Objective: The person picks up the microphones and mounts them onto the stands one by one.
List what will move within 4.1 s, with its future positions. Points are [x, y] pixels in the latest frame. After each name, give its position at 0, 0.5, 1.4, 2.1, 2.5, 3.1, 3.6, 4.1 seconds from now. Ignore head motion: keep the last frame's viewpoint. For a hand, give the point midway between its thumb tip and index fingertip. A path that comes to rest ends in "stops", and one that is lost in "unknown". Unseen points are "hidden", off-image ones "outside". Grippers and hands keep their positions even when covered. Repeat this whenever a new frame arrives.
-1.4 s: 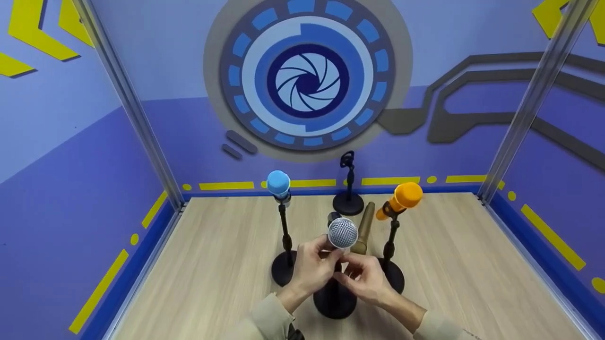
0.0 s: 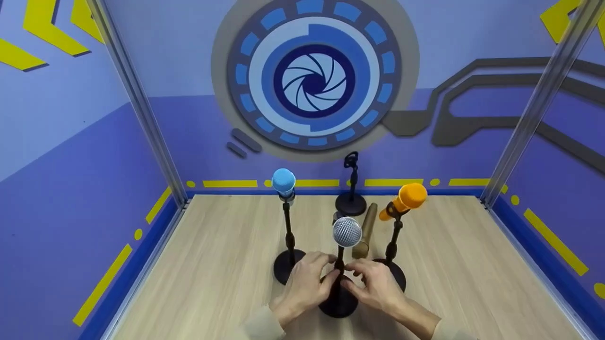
black microphone with silver mesh head: [345, 230] [345, 230] [345, 229] [340, 211] [336, 201] [327, 186] [319, 178] [316, 174]
black microphone stand with round base: [338, 280] [338, 279] [338, 277] [334, 259] [332, 250] [325, 234] [320, 226] [317, 222]
left hand: [340, 268] [336, 296] [335, 304] [332, 288] [330, 278] [327, 260] [322, 251] [319, 248]
right hand: [346, 278] [345, 293] [346, 307] [342, 288] [340, 277] [333, 260] [327, 251] [325, 248]

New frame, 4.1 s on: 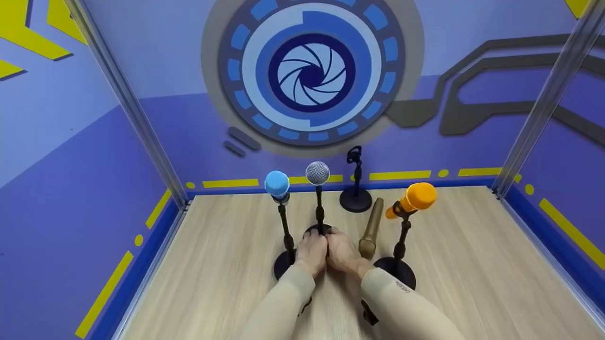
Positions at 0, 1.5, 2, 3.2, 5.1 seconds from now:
gold microphone: [372, 228] [372, 228] [372, 228] [371, 228] [404, 220]
left hand: [324, 248] [347, 234] [357, 222] [357, 181] [360, 184]
right hand: [330, 248] [416, 277] [405, 243] [374, 235] [415, 220]

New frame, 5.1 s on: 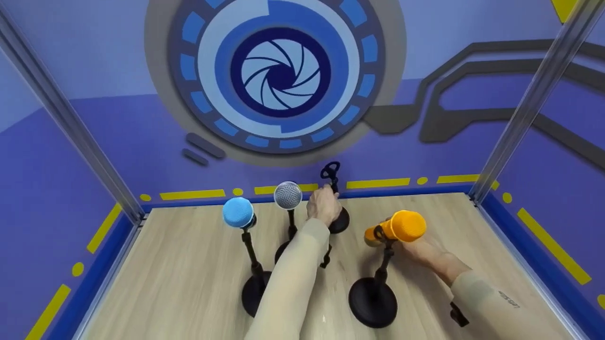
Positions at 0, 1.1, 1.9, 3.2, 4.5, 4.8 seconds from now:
gold microphone: [384, 235] [413, 242] [423, 269] [361, 277] [334, 279] [334, 282]
black microphone stand with round base: [335, 203] [337, 241] [330, 271] [325, 317] [327, 323] [327, 323]
left hand: [337, 195] [339, 234] [330, 263] [330, 304] [336, 310] [335, 311]
right hand: [395, 235] [411, 245] [420, 274] [354, 280] [326, 277] [326, 280]

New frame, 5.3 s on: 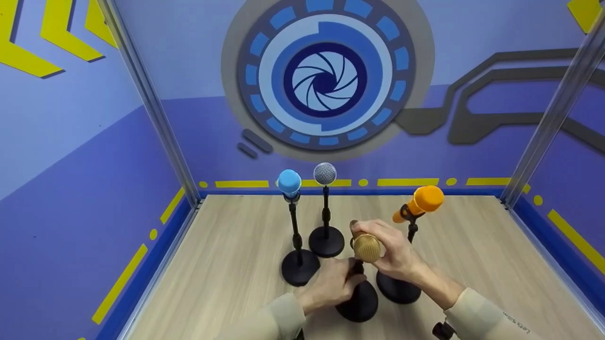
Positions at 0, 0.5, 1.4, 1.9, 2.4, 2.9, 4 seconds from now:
right hand: [358, 242] [355, 247] [368, 256] [368, 285] [360, 294] stops

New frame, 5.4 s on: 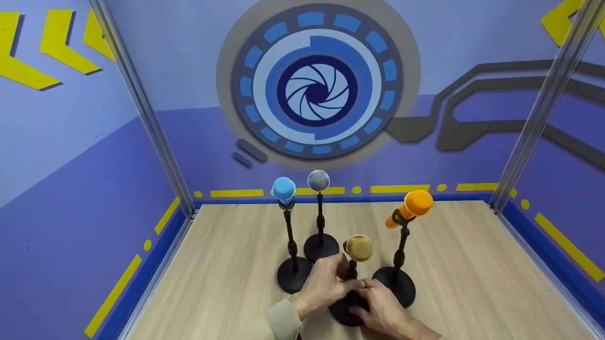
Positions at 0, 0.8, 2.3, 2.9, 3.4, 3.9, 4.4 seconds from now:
gold microphone: [357, 247] [359, 247] [355, 243] [358, 231] stops
left hand: [361, 280] [359, 279] [365, 265] [362, 255] stops
right hand: [353, 302] [353, 301] [354, 294] [349, 282] stops

